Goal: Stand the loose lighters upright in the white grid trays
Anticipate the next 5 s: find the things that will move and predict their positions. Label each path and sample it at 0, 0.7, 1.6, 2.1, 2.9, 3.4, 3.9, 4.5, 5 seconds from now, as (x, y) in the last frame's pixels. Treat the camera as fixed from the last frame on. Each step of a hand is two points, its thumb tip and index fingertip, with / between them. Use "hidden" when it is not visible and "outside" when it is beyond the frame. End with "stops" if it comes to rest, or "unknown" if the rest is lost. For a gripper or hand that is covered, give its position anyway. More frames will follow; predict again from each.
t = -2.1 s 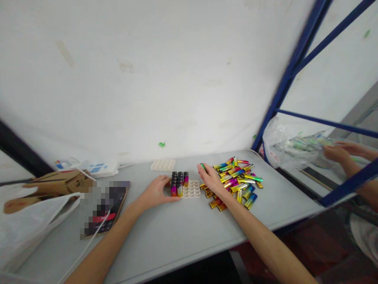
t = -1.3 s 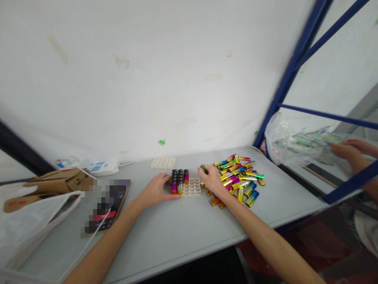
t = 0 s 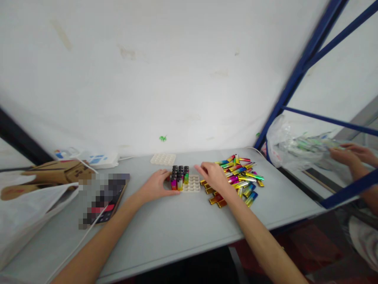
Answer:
blue and gold lighter: (223, 163) (218, 160) (209, 162) (206, 164) (203, 170) (198, 170) (191, 178) (187, 179) (187, 179)
green and gold lighter: (217, 164) (217, 164) (217, 164) (217, 164) (217, 164) (217, 164) (217, 164) (210, 165) (206, 158)
right hand: (196, 168)/(200, 173) (208, 166)/(209, 160) (202, 161)/(205, 162) (199, 161)/(202, 170) (197, 171)/(200, 175) (193, 172)/(196, 175) (188, 180)/(193, 183) (214, 166)/(209, 161) (204, 159)/(204, 156)

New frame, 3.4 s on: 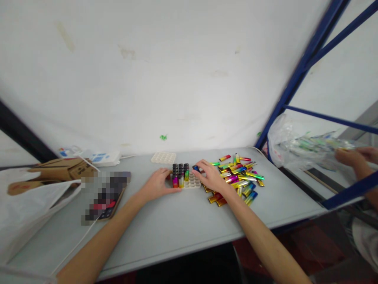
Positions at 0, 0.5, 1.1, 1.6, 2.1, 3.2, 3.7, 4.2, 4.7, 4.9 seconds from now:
blue and gold lighter: (197, 169) (191, 176) (187, 177) (187, 177) (187, 177) (187, 177) (187, 177) hidden hidden hidden
green and gold lighter: (216, 164) (216, 164) (210, 164) (206, 157) (206, 157) (194, 172) (188, 178) (185, 179) (183, 182) (183, 182)
red and gold lighter: (225, 158) (225, 158) (225, 158) (225, 158) (225, 158) (225, 158) (225, 158) (225, 158) (221, 160) (217, 159)
right hand: (192, 170)/(196, 174) (187, 179)/(192, 182) (214, 165)/(209, 160) (204, 158)/(204, 155) (202, 155)/(200, 163) (192, 172)/(193, 177) (188, 178)/(194, 183) (186, 180)/(195, 184) (215, 161)/(216, 163) (216, 162)/(215, 163)

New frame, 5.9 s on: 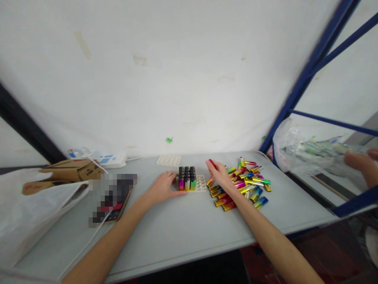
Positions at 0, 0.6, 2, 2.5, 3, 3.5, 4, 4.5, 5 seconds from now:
red and gold lighter: (213, 165) (210, 166) (198, 174) stops
pink-red and gold lighter: (211, 181) (211, 181) (211, 181) (211, 176) (210, 167) (208, 167) (211, 170) (208, 170) (200, 178)
right hand: (206, 161)/(211, 171) (204, 164)/(206, 171) (215, 168)/(220, 166) (205, 176)/(207, 171) (206, 168)/(206, 171) (206, 162)/(204, 172) (209, 161)/(210, 176) (203, 167)/(204, 168) (197, 178)/(201, 178)

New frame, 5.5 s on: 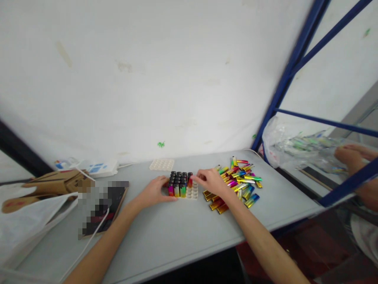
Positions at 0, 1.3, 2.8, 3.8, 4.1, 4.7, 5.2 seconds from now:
silver and gold lighter: hidden (207, 162) (194, 182) (189, 185) stops
gold lighter: hidden hidden hidden (212, 180) (207, 175) (203, 166) (204, 172)
right hand: (193, 175)/(199, 180) (203, 160)/(203, 165) (191, 182)/(198, 186) (203, 176)/(206, 177) (201, 176)/(202, 175) (203, 165)/(200, 162) (201, 165)/(202, 173)

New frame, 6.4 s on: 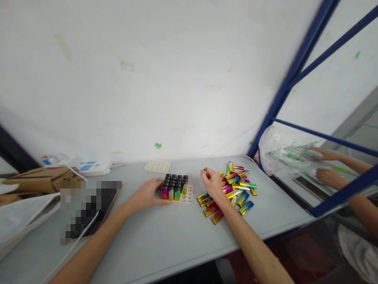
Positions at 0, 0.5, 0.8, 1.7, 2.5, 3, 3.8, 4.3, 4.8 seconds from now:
gold lighter: (207, 173) (196, 185) (187, 192) stops
green and gold lighter: hidden (218, 178) (218, 178) (213, 176) (200, 176) (199, 178) (202, 173) (205, 174) (200, 176)
right hand: (200, 171)/(207, 180) (190, 180)/(194, 188) (182, 193)/(187, 195) (209, 176)/(214, 173) (199, 170)/(200, 172) (198, 172)/(197, 170) (202, 166)/(199, 165) (197, 171)/(204, 181) (193, 175)/(199, 183)

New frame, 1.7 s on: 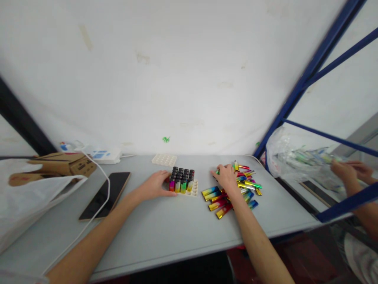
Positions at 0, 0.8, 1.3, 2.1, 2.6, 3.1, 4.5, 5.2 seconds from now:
green and gold lighter: (217, 172) (206, 171) (205, 172) (208, 168) (211, 169) (206, 171) (190, 186) (190, 186)
red and gold lighter: hidden hidden hidden hidden (223, 176) (223, 176) (223, 176) (208, 165)
right hand: (214, 172)/(218, 169) (205, 165)/(205, 168) (203, 167)/(203, 165) (208, 161)/(205, 160) (203, 165)/(208, 176) (199, 169)/(204, 177) (218, 172)/(223, 170) (201, 162)/(203, 170)

